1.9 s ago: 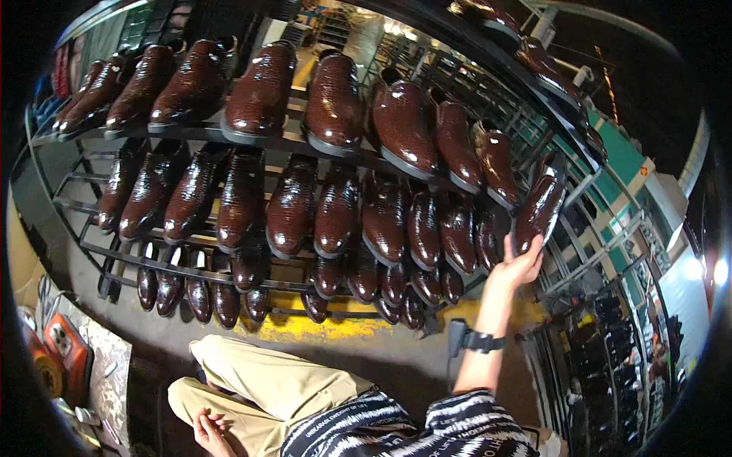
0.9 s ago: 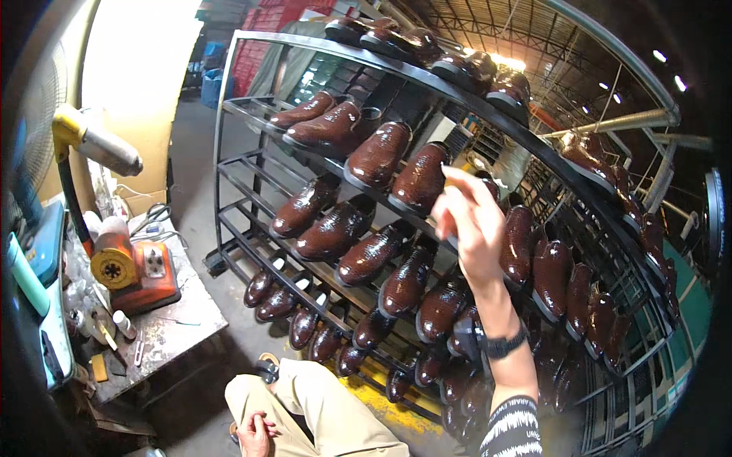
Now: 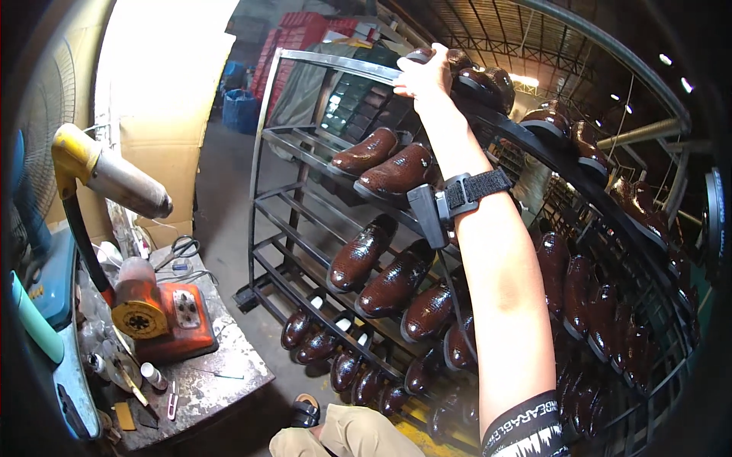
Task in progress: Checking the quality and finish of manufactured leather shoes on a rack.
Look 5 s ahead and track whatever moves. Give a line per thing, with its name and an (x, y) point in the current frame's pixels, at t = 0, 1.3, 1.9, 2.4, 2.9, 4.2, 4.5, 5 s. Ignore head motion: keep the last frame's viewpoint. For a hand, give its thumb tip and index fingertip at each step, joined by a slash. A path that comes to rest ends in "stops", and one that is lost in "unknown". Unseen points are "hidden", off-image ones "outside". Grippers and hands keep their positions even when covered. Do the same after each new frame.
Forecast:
glossy brown leather loafer: (430, 59) (311, 342) (298, 439) (304, 435) (311, 434) outside stops
right hand: (396, 61)/(431, 48) (387, 383)/(342, 378) (361, 448)/(330, 441) (367, 441)/(337, 447) (375, 441)/(341, 447) (378, 456)/outside (376, 456)/outside outside

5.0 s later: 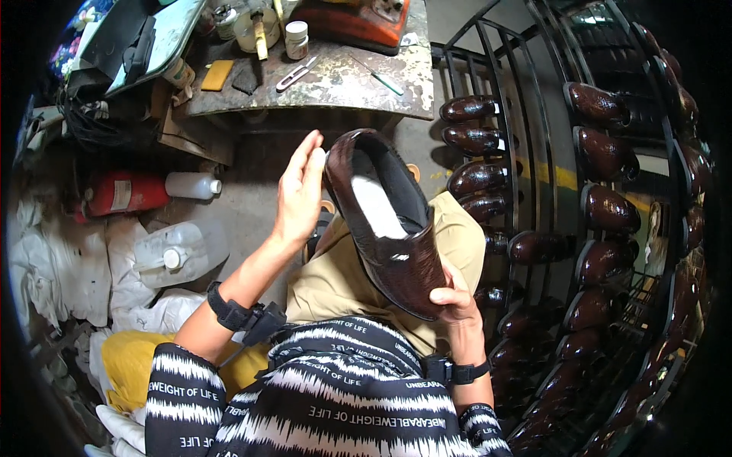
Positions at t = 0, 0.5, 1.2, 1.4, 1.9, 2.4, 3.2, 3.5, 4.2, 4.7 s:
glossy brown leather loafer: (387, 223) (377, 218) (386, 226) (396, 233) (380, 231) (377, 229) (387, 228) (396, 241) (380, 230) (381, 243)
left hand: (325, 153)/(330, 141) (321, 160)/(345, 142) (324, 171)/(352, 159) (341, 182)/(367, 169) (296, 163)/(330, 173) (277, 181)/(279, 167) (379, 215)/(359, 194) (376, 228)/(381, 223) (382, 226)/(385, 220) (381, 205)/(381, 221)
right hand: (441, 291)/(419, 246) (426, 288)/(449, 227) (431, 283)/(451, 229) (439, 289)/(457, 234) (455, 268)/(432, 240) (418, 286)/(426, 235) (415, 279)/(432, 232) (440, 293)/(446, 241) (435, 282)/(467, 224) (446, 285)/(438, 260)

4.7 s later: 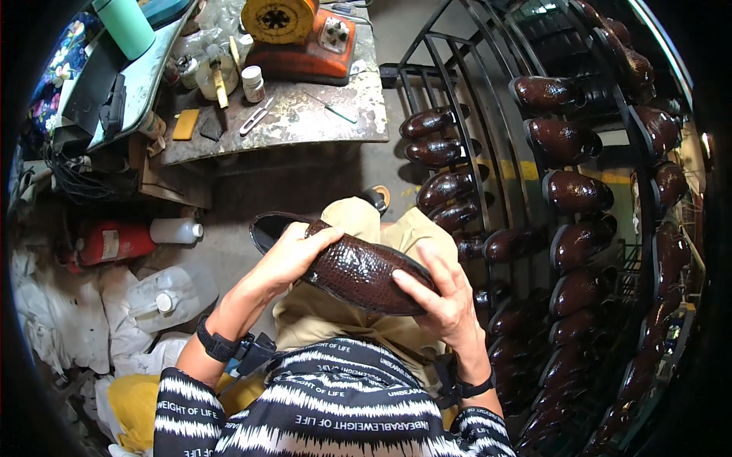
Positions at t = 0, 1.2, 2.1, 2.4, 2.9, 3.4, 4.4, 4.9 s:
glossy brown leather loafer: hidden hidden hidden hidden (444, 228) (410, 247) (410, 257) (389, 255)
left hand: (344, 232)/(347, 246) (360, 274)/(365, 263) (362, 266)/(366, 259) (365, 265)/(368, 262) (315, 189)/(353, 195) (354, 274)/(337, 197) (339, 293)/(358, 250) (312, 246)/(302, 193)

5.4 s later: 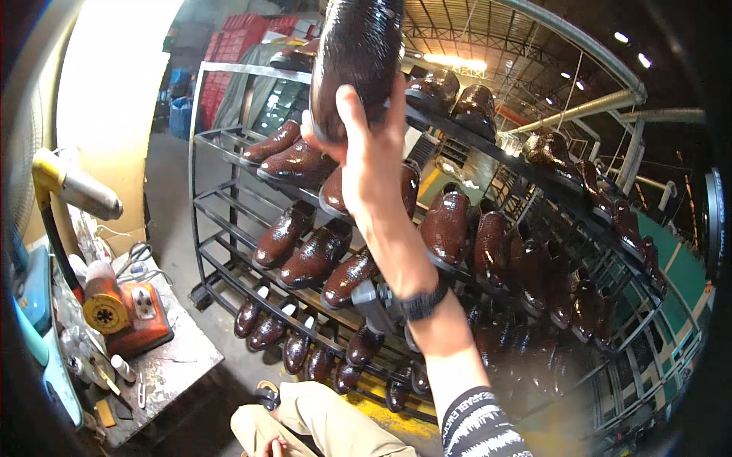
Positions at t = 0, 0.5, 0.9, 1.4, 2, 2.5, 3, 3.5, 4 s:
left hand: (279, 443)/(278, 439) (276, 447)/(277, 446) (269, 442)/(270, 440) (264, 437)/(265, 435) (271, 429)/(272, 427) (264, 432)/(263, 428) (291, 445)/(292, 442) (295, 424)/(297, 423) (262, 233)/(267, 236)
right hand: (352, 94)/(385, 78) (333, 114)/(330, 109) (325, 397)/(320, 395) (321, 417)/(322, 414) (311, 420)/(317, 418) (325, 423)/(328, 424) (347, 415)/(346, 413) (338, 403)/(339, 404) (436, 348)/(427, 365)

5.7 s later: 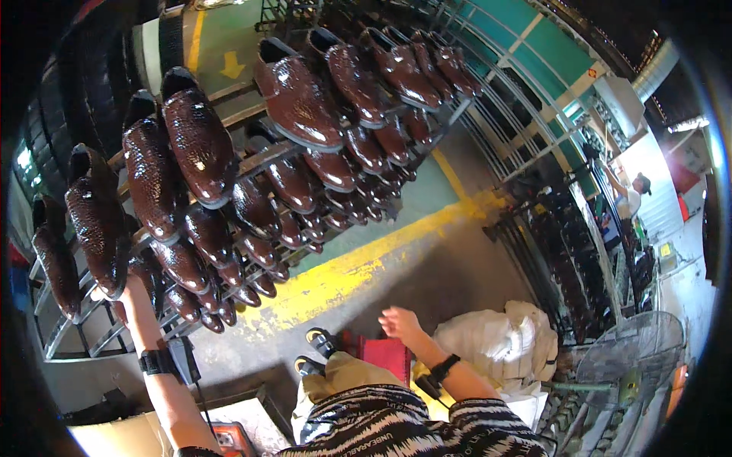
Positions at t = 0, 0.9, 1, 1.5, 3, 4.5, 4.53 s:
wheeled metal shoe rack: (246, 194) (281, 143) stops
left hand: (112, 242)/(119, 242) (234, 239)/(245, 233) (272, 228)/(283, 226) (376, 220)/(383, 230) (545, 202)/(541, 207) (631, 222)/(628, 223) (631, 223)/(628, 224)
right hand: (390, 311)/(388, 314) (419, 363)/(414, 366) (425, 352)/(420, 355) (468, 299)/(461, 302) (586, 288)/(584, 286) (648, 258)/(653, 258) (649, 258)/(653, 259)

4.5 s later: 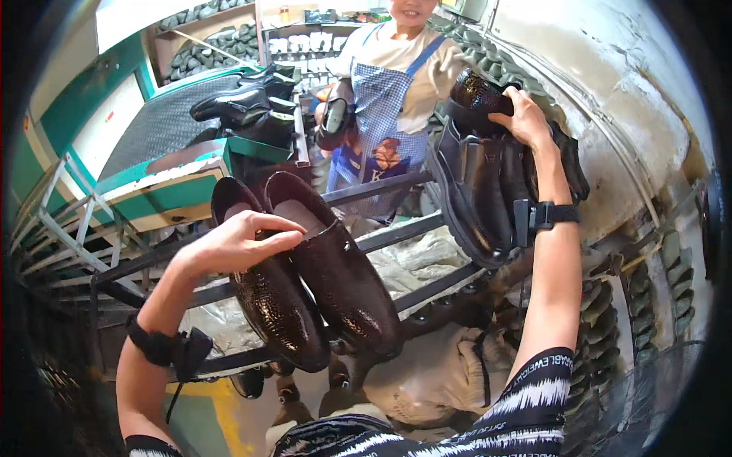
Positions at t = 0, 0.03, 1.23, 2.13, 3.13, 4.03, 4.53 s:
pair of brown leather loafers: (307, 272) (306, 272) (135, 454) outside outside hidden hidden
glossy brown leather loafer: (480, 96) (481, 95) (62, 371) outside hidden hidden hidden
right hand: (492, 115)/(503, 96) (494, 115)/(505, 97) (119, 378)/(103, 384) outside unknown

